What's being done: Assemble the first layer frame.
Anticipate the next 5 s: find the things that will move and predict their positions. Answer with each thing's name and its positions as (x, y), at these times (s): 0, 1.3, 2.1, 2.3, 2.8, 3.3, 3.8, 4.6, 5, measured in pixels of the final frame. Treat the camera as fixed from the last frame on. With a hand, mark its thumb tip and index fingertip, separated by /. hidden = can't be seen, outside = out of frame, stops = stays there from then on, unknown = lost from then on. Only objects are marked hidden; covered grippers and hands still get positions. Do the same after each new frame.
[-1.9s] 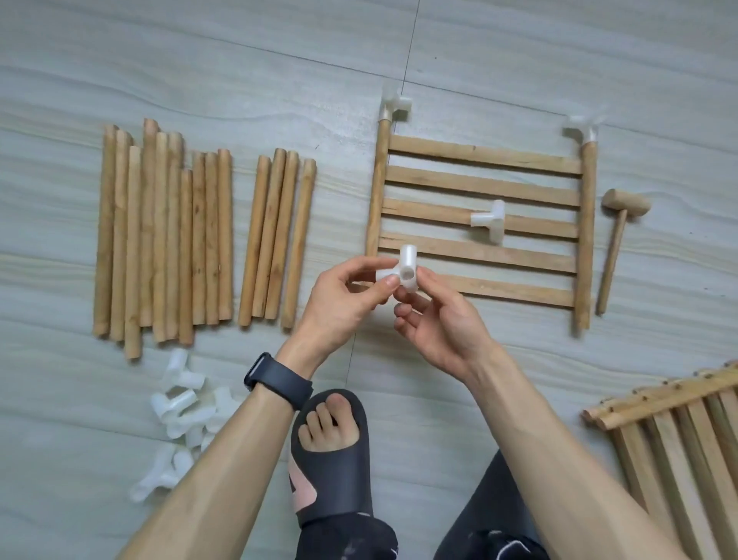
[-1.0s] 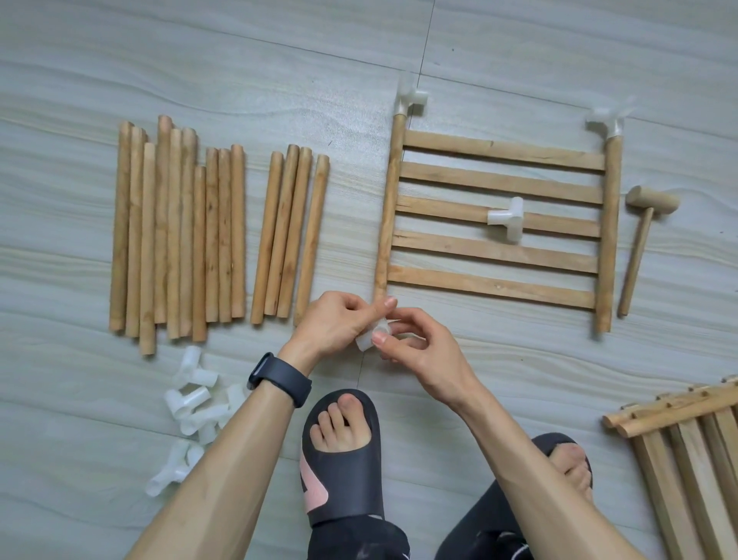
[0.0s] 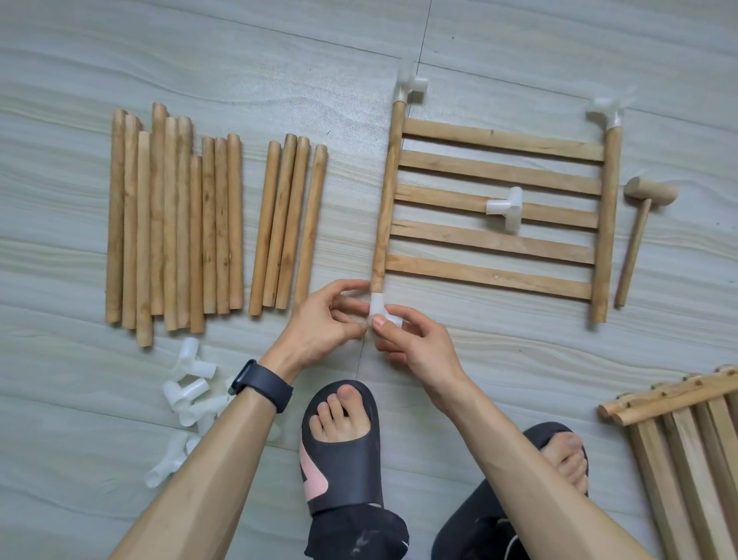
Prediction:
white plastic corner connector: (382, 312) hidden (368, 279) stops
white plastic corner connector: (509, 209) (543, 209) (578, 323) (572, 309) (558, 314) (560, 337) (550, 332) stops
left hand: (366, 326)/(371, 283) (469, 277)/(486, 236) (585, 337)/(570, 317) (566, 314)/(555, 303) (562, 323)/(546, 316) (558, 342)/(557, 337) (553, 334)/(539, 327) (507, 299)/(533, 260) (507, 300)/(534, 259)
right hand: (374, 316)/(382, 308) (536, 221)/(536, 201) (594, 325)/(573, 314) (601, 322)/(576, 308) (589, 320)/(568, 319) (586, 331)/(566, 338) (574, 338)/(555, 338) (576, 336)/(568, 332) (578, 335)/(573, 327)

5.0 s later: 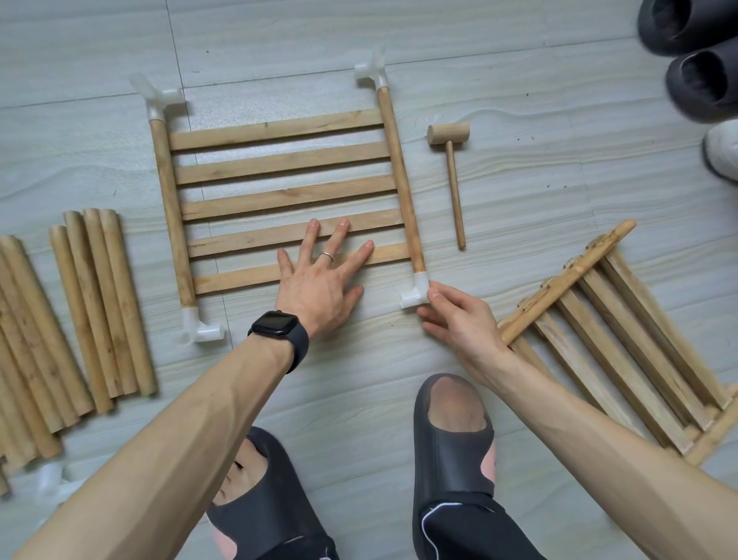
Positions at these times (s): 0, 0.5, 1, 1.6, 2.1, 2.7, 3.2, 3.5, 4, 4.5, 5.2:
slatted wooden shelf panel: (289, 197) (292, 200) (290, 221) (278, 252) (278, 252) (278, 252) (278, 252) (283, 246) (298, 248) (319, 264) (322, 267)
white plastic corner connector: (198, 328) (200, 334) (209, 367) (198, 408) (198, 408) (198, 408) (198, 408) (217, 402) (234, 401) hidden hidden
white plastic corner connector: (417, 292) (420, 295) (426, 319) hidden hidden (447, 333) (447, 333) (450, 332) (465, 332) (476, 346) (483, 355)
long wooden dowel: outside outside outside outside outside (278, 128) (280, 121) (272, 117) (266, 132) (268, 131) (275, 132)
white plastic corner connector: (157, 99) (158, 100) (67, 107) outside outside (9, 162) (55, 139) (62, 138) (101, 141) (125, 144) (140, 141)
white plastic corner connector: (374, 72) (374, 73) (372, 90) (366, 107) (361, 120) (361, 120) (361, 120) (367, 113) (371, 119) (400, 131) (405, 131)
left hand: (361, 283)/(368, 237) (362, 285)/(371, 240) (236, 233)/(246, 215) outside outside (164, 176)/(137, 154) (143, 164)/(148, 165) (145, 167)/(150, 168) (165, 186)/(161, 180) (292, 138)/(293, 130) (294, 142)/(294, 144)
right hand: (429, 291)/(423, 285) (431, 283)/(430, 271) (315, 247)/(316, 219) (176, 324)/(165, 270) (155, 308)/(169, 269) (317, 110)/(308, 133) (319, 106)/(310, 125) (308, 99)/(300, 118) (291, 126)/(288, 155) (369, 136)/(383, 118) (384, 129)/(385, 121)

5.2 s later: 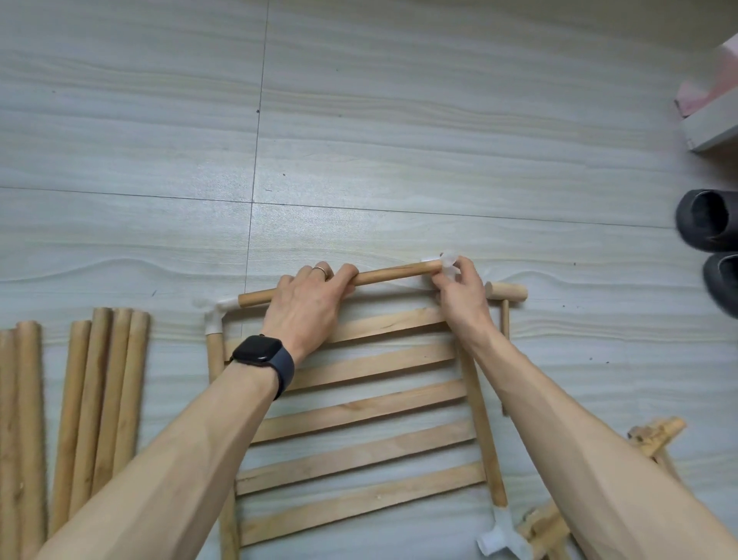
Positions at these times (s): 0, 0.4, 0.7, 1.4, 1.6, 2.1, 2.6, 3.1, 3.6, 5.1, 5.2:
slatted wooden shelf panel: (349, 412) (351, 416) (350, 417) (346, 426) (344, 428) (341, 430) (338, 441) (347, 430) (340, 398) (349, 365) (346, 362)
white plastic corner connector: hidden hidden hidden hidden hidden hidden hidden outside outside (208, 524) (203, 517)
white plastic corner connector: (504, 536) (526, 542) (512, 527) (514, 527) (513, 525) (513, 525) (514, 526) (512, 525) (472, 532) (471, 505) (465, 504)
long wooden dowel: (340, 283) (334, 280) (332, 284) (313, 294) (307, 296) (299, 301) (294, 314) (310, 303) (321, 270) (352, 240) (352, 238)
white plastic corner connector: (216, 311) (213, 321) (208, 328) (197, 343) (192, 345) (186, 352) (174, 369) (184, 355) (197, 289) hidden hidden
white plastic corner connector: (447, 264) (440, 252) (436, 251) (426, 252) (417, 253) (406, 260) (407, 273) (424, 272) hidden hidden hidden
left hand: (350, 280)/(347, 277) (343, 279)/(339, 274) (342, 282)/(340, 274) (331, 289)/(328, 278) (329, 286)/(326, 277) (321, 289)/(322, 279) (314, 306)/(315, 296) (360, 354)/(327, 280) (357, 330)/(342, 252) (247, 273)/(278, 217) (243, 265)/(267, 221)
right hand: (436, 274)/(437, 265) (431, 259)/(425, 244) (429, 251)/(434, 226) (433, 258)/(422, 261) (419, 260)/(409, 271) (419, 268)/(406, 276) (416, 284)/(401, 289) (430, 284)/(435, 273) (416, 319)/(410, 244) (462, 283)/(441, 242) (461, 283)/(441, 244)

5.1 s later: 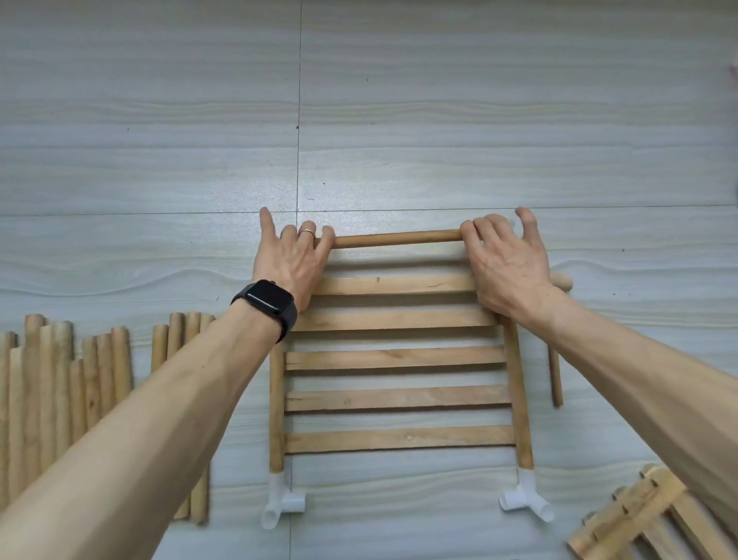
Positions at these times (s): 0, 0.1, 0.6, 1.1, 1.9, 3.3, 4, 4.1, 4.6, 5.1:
slatted wooden shelf panel: (395, 358) (392, 356) (382, 355) (389, 370) (372, 397) (393, 316) stops
white plastic corner connector: (279, 501) (275, 495) (264, 496) (284, 497) hidden (284, 444) hidden hidden hidden (278, 448)
white plastic corner connector: (526, 495) (520, 494) (516, 498) (512, 533) (508, 548) (590, 484) (571, 499) (563, 489) (485, 472) (515, 457)
long wooden dowel: (392, 239) (392, 237) (387, 231) (402, 241) (369, 272) (388, 209) (381, 212) stops
white plastic corner connector: hidden hidden hidden (282, 236) (258, 280) hidden (282, 216) stops
white plastic corner connector: hidden hidden hidden (526, 255) (494, 275) hidden (478, 209) stops
left hand: (297, 276)/(322, 223) (293, 269)/(312, 227) (311, 282)/(336, 220) (402, 285)/(432, 237) (439, 304)/(463, 266) (299, 242)/(308, 200) (365, 421)/(362, 372) (355, 427)/(355, 377) (330, 452)/(335, 400) (391, 446)/(381, 386)
right hand: (503, 275)/(479, 236) (502, 275)/(479, 238) (499, 273)/(470, 221) (495, 312)/(531, 252) (481, 328)/(492, 274) (487, 240)/(467, 200) (569, 502)/(576, 471) (560, 487)/(566, 465) (466, 456)/(487, 448) (503, 439)/(523, 454)

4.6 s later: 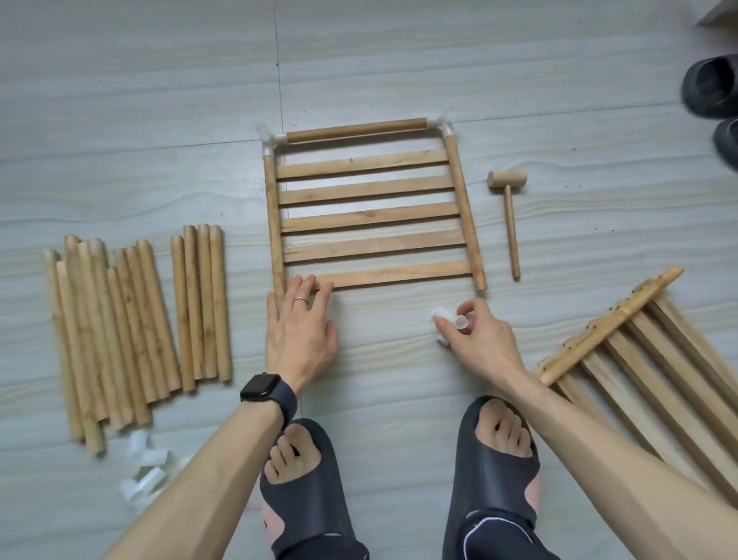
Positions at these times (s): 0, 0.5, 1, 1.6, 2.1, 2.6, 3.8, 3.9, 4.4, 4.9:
white plastic corner connector: (452, 323) (476, 310) (484, 305) (457, 310) stops
long wooden dowel: (63, 344) (63, 344) (63, 344) (63, 344) (48, 337) (301, 272) (404, 299) (400, 289) (377, 323) (373, 323)
white plastic corner connector: (270, 140) (270, 140) (270, 140) (270, 140) (270, 140) (270, 140) (270, 140) (270, 140) (280, 133) (284, 133)
white plastic corner connector: (442, 124) (442, 124) (442, 124) (442, 124) (442, 124) (442, 124) (442, 124) (442, 124) (450, 132) (454, 133)
left hand: (326, 321)/(327, 282) (376, 317)/(365, 268) (378, 316)/(368, 268) (300, 295)/(296, 261) (68, 353)/(53, 357) (289, 289)/(287, 268) (283, 307)/(280, 305) (284, 307)/(280, 305) (304, 307)/(272, 282) (369, 325)/(355, 321)
right hand: (438, 318)/(457, 315) (468, 303)/(486, 315) (478, 298)/(495, 311) (406, 313)/(425, 278) (304, 333)/(305, 281) (306, 257)/(310, 279) (400, 285)/(396, 308) (382, 282)/(386, 300) (369, 313)/(362, 341) (477, 317)/(500, 308)

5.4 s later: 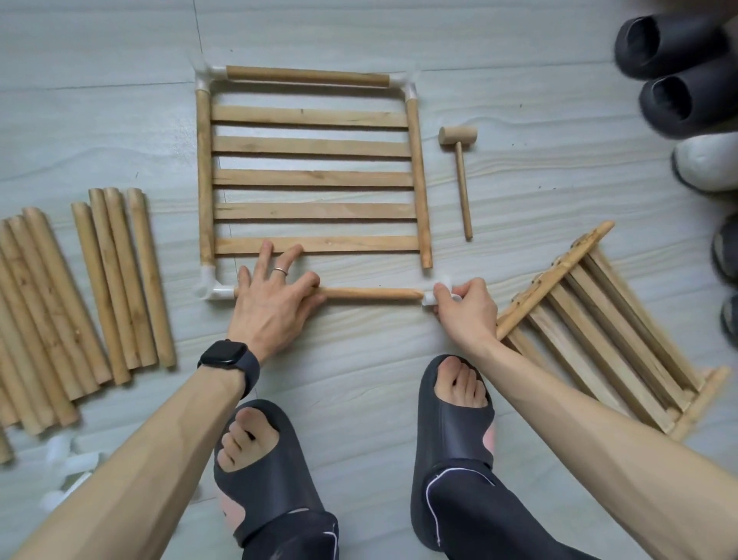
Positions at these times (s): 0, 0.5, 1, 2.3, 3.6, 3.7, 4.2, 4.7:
slatted wooden shelf panel: (314, 179) (314, 179) (306, 173) (309, 165) (343, 169) (344, 168) (312, 172) (309, 175)
white plastic corner connector: (212, 286) (212, 286) (205, 279) (204, 272) (239, 275) (243, 274) (201, 278) hidden
white plastic corner connector: (439, 296) (428, 287) (423, 284) (432, 276) (474, 261) (472, 253) hidden hidden
long wooden dowel: (308, 76) (308, 76) (302, 72) (307, 59) (339, 76) (335, 70) (298, 73) (290, 75)
long wooden dowel: (330, 294) (324, 290) (313, 286) (315, 281) (358, 276) (362, 272) (332, 276) (321, 275)
white plastic corner connector: (206, 74) (206, 74) (203, 69) (207, 63) (244, 72) (237, 71) (194, 73) (185, 80)
white plastic corner connector: (405, 82) (405, 82) (400, 79) (409, 60) (432, 79) (430, 69) (391, 71) (383, 70)
left hand: (322, 295)/(308, 290) (322, 295)/(309, 288) (396, 288)/(380, 230) (393, 234)/(412, 220) (406, 291)/(384, 221) (345, 292)/(336, 221) (292, 293)/(293, 232) (216, 282)/(228, 261)
right hand: (440, 282)/(454, 292) (437, 281)/(441, 291) (433, 273)/(421, 268) (427, 238)/(410, 253) (487, 225)/(454, 243) (484, 214)/(449, 240) (422, 271)/(400, 218) (425, 252)/(409, 234)

